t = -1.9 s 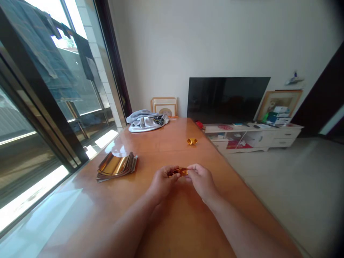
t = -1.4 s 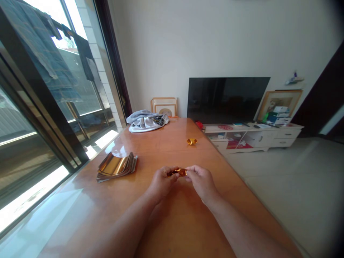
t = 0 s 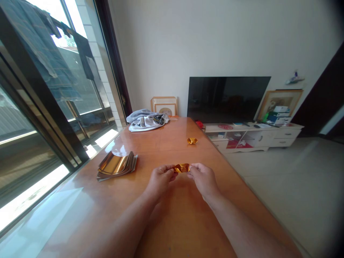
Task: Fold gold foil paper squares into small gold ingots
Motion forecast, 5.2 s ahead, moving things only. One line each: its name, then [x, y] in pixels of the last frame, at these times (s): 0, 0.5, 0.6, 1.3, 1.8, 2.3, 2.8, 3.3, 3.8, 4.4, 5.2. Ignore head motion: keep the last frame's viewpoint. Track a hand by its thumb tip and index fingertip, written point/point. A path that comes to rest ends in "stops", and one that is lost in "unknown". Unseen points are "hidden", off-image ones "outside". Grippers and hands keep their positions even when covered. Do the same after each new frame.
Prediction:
folded gold foil ingot: [182, 168] [181, 169] [180, 169] [179, 169] [179, 169] [180, 165] [184, 151] [181, 144] stops
left hand: [176, 171]/[178, 168] [173, 165]/[176, 167] [174, 166]/[176, 168] [171, 164]/[176, 170] [174, 167]/[175, 165] [165, 160]/[170, 164] [166, 160]/[169, 165] [168, 161]/[170, 167] [169, 161]/[170, 166] [169, 161]/[170, 166] [142, 157]/[143, 159]
right hand: [190, 166]/[187, 168] [190, 166]/[187, 169] [189, 166]/[186, 170] [188, 165]/[186, 171] [188, 168]/[187, 171] [190, 165]/[190, 166] [193, 154]/[194, 154] [187, 147]/[187, 148] [186, 145]/[186, 144] [184, 153]/[185, 154] [192, 167]/[194, 176]

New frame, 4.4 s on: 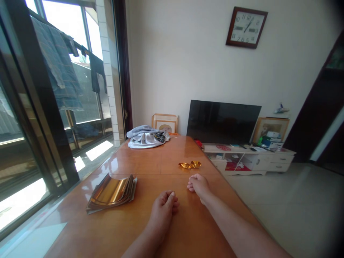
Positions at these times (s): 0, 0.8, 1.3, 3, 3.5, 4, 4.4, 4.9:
gold foil square with white back: [112, 190] [112, 190] [111, 188] [118, 173] [170, 181] [185, 192] [189, 193] [190, 210]
left hand: [177, 191]/[176, 196] [147, 184]/[147, 187] [127, 187]/[126, 193] [122, 182]/[121, 182] [170, 191]/[164, 190] [190, 208]/[186, 198] [185, 199]/[185, 204] [186, 200]/[188, 210]
right hand: [190, 179]/[191, 180] [203, 200]/[204, 212] [204, 198]/[206, 210] [205, 197]/[207, 209] [202, 199]/[198, 211] [204, 196]/[198, 202] [208, 194]/[208, 199] [205, 198]/[206, 204]

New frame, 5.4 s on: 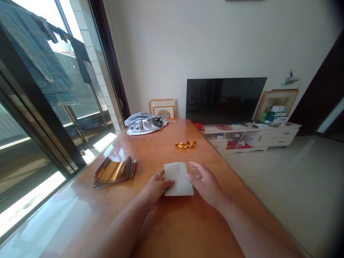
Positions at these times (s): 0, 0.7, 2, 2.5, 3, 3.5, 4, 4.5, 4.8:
left hand: [178, 182]/[175, 172] [171, 181]/[164, 169] [172, 196]/[173, 195] [183, 207]/[187, 208] [194, 232]/[192, 206] [200, 243]/[191, 207] [201, 244]/[189, 208] [204, 245]/[188, 208] [201, 241]/[188, 207]
right hand: [188, 178]/[190, 164] [189, 194]/[186, 195] [190, 190]/[195, 195] [190, 187]/[195, 191] [191, 190]/[195, 193] stops

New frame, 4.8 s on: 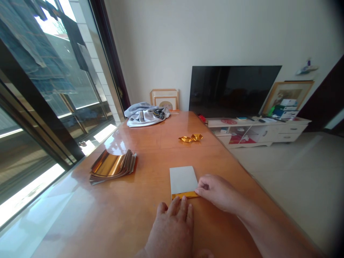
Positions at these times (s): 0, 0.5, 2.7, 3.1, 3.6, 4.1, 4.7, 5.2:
left hand: [212, 250]/[194, 207] [209, 246]/[194, 207] [208, 238]/[191, 211] [209, 239]/[192, 209] [208, 238]/[194, 210] [190, 237]/[177, 214] [177, 202]/[168, 204] [172, 198]/[174, 200]
right hand: [198, 190]/[202, 194] [198, 191]/[202, 194] [210, 214]/[204, 209] [212, 202]/[208, 205] [210, 209]/[205, 210] [209, 211]/[205, 210] [207, 208]/[208, 213] [199, 196]/[197, 195]

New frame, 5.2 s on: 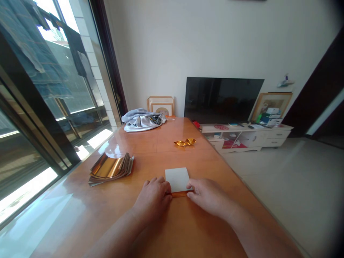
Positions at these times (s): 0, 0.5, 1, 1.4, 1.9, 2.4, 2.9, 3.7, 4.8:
gold foil square with white back: [178, 181] [181, 172] [173, 171] [177, 168] [179, 182] stops
left hand: [168, 196]/[169, 197] [173, 181]/[168, 179] [174, 179]/[174, 182] [170, 181]/[173, 180] [173, 199]/[177, 200] [169, 194]/[172, 195] [167, 191]/[170, 190] [163, 192]/[169, 191] [175, 204]/[181, 200]
right hand: [191, 193]/[190, 192] [187, 181]/[190, 184] [182, 187]/[182, 186] [187, 182]/[184, 168] [190, 196]/[190, 200] [189, 192]/[191, 198] [190, 194]/[189, 193] [190, 195]/[190, 194] [190, 195]/[190, 196]

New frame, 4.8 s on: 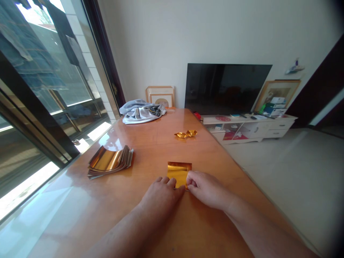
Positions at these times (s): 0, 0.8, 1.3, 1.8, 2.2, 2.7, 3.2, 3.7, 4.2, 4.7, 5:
gold foil square with white back: [180, 174] [178, 175] [179, 176] [178, 176] [178, 177] [177, 178] [176, 179] [178, 179] [177, 167] [180, 179] [180, 180]
left hand: [176, 196]/[182, 192] [175, 198]/[183, 191] [176, 200]/[182, 193] [177, 200]/[183, 192] [168, 200]/[178, 194] [157, 194]/[163, 198] [157, 192]/[158, 200] [160, 186]/[162, 190] [180, 179]/[176, 180] [172, 179]/[173, 180] [170, 176]/[171, 176]
right hand: [191, 186]/[191, 187] [192, 196]/[187, 197] [190, 209]/[191, 195] [188, 208]/[188, 194] [188, 209]/[189, 195] [187, 209]/[188, 195] [193, 185]/[194, 192] [188, 190]/[187, 190] [181, 184]/[184, 185] [188, 181]/[181, 167] [193, 179]/[186, 177]

